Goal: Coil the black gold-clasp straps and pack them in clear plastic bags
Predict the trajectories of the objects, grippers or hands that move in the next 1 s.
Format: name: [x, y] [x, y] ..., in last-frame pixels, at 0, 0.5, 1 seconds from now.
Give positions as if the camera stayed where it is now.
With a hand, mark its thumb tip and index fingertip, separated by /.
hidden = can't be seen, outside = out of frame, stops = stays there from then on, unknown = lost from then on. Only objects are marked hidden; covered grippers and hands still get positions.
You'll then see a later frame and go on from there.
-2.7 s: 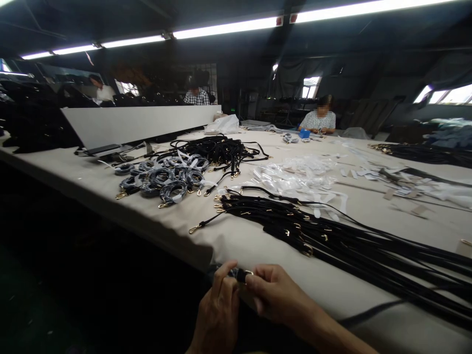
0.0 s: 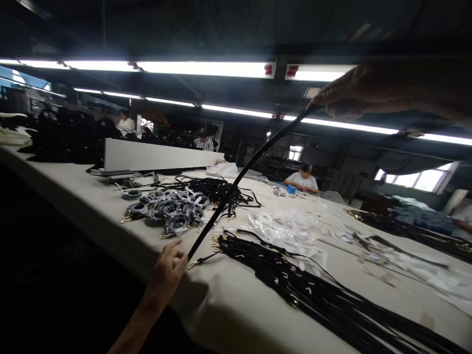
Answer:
black strap with gold clasps: [240, 177] [242, 202] [279, 198]
clear plastic sleeve: [184, 265] [234, 244] [277, 203]
left hand: [186, 254]/[183, 262] [253, 147]/[254, 152] [341, 82]/[336, 91]

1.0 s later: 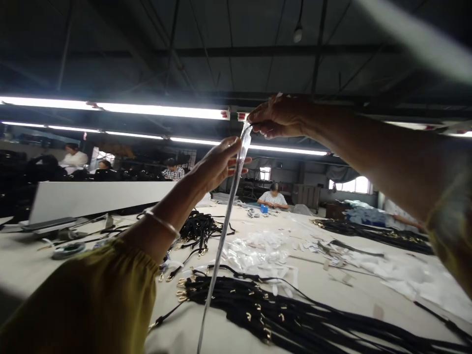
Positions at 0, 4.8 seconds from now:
black strap with gold clasps: [226, 226] outside
clear plastic sleeve: [224, 231] outside
left hand: [247, 141]/[249, 144] [249, 332]/[241, 344]
right hand: [251, 116]/[245, 121] outside

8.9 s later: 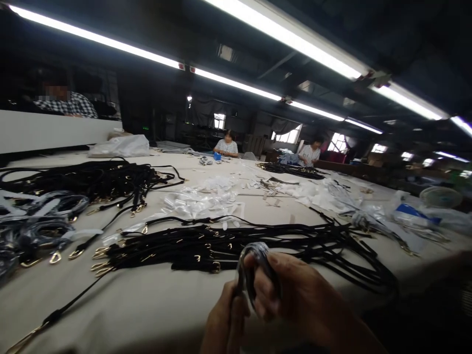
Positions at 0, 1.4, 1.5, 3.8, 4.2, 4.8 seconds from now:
black strap with gold clasps: [257, 273] [221, 301] [213, 305] hidden [203, 264] [213, 277]
clear plastic sleeve: [255, 265] [221, 297] [213, 299] hidden [203, 263] [215, 273]
white paper tie strip: hidden hidden hidden [249, 206] [228, 254] [201, 276]
left hand: [239, 295]/[250, 304] [213, 322]/[220, 312] [209, 330]/[210, 320] unknown
right hand: [267, 254]/[248, 267] [219, 341]/[218, 336] [213, 352]/[213, 345] [246, 198]/[244, 204] [237, 237]/[224, 245] [216, 289]/[207, 290]

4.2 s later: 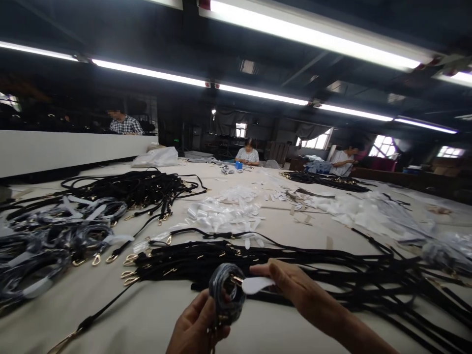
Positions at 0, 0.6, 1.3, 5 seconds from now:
black strap with gold clasps: [226, 292] [238, 316] [230, 301] [195, 308]
clear plastic sleeve: [226, 290] [240, 311] [230, 297] [195, 304]
white paper tie strip: [255, 285] [225, 311] [228, 306] [198, 305]
white paper tie strip: hidden outside [245, 337] [293, 241]
left hand: [219, 294]/[222, 292] [229, 344]/[221, 286] [234, 328]/[235, 326] [187, 302]/[192, 309]
right hand: [266, 266]/[250, 271] [242, 338]/[231, 330] [237, 340]/[240, 340] [201, 312]/[205, 310]

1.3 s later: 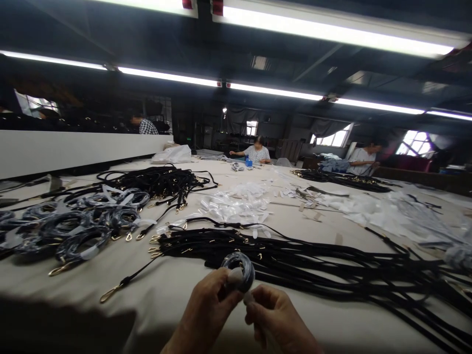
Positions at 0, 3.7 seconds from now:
black strap with gold clasps: [237, 273] [208, 279]
clear plastic sleeve: [237, 270] [208, 276]
white paper tie strip: [235, 277] [210, 278]
white paper tie strip: [249, 300] [298, 232]
left hand: [240, 293]/[241, 293] [201, 274]/[205, 280]
right hand: [243, 301]/[245, 306] [213, 283]/[216, 282]

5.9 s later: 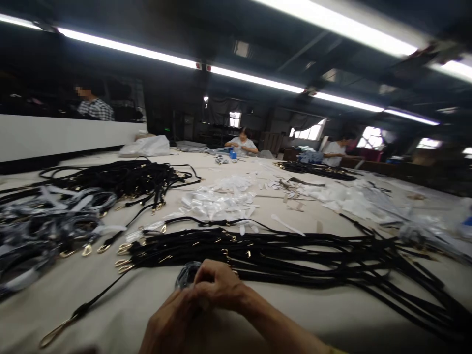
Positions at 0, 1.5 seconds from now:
black strap with gold clasps: [189, 277] [151, 315]
clear plastic sleeve: [187, 275] [151, 315]
right hand: [192, 293]/[194, 290] [175, 250]/[182, 260]

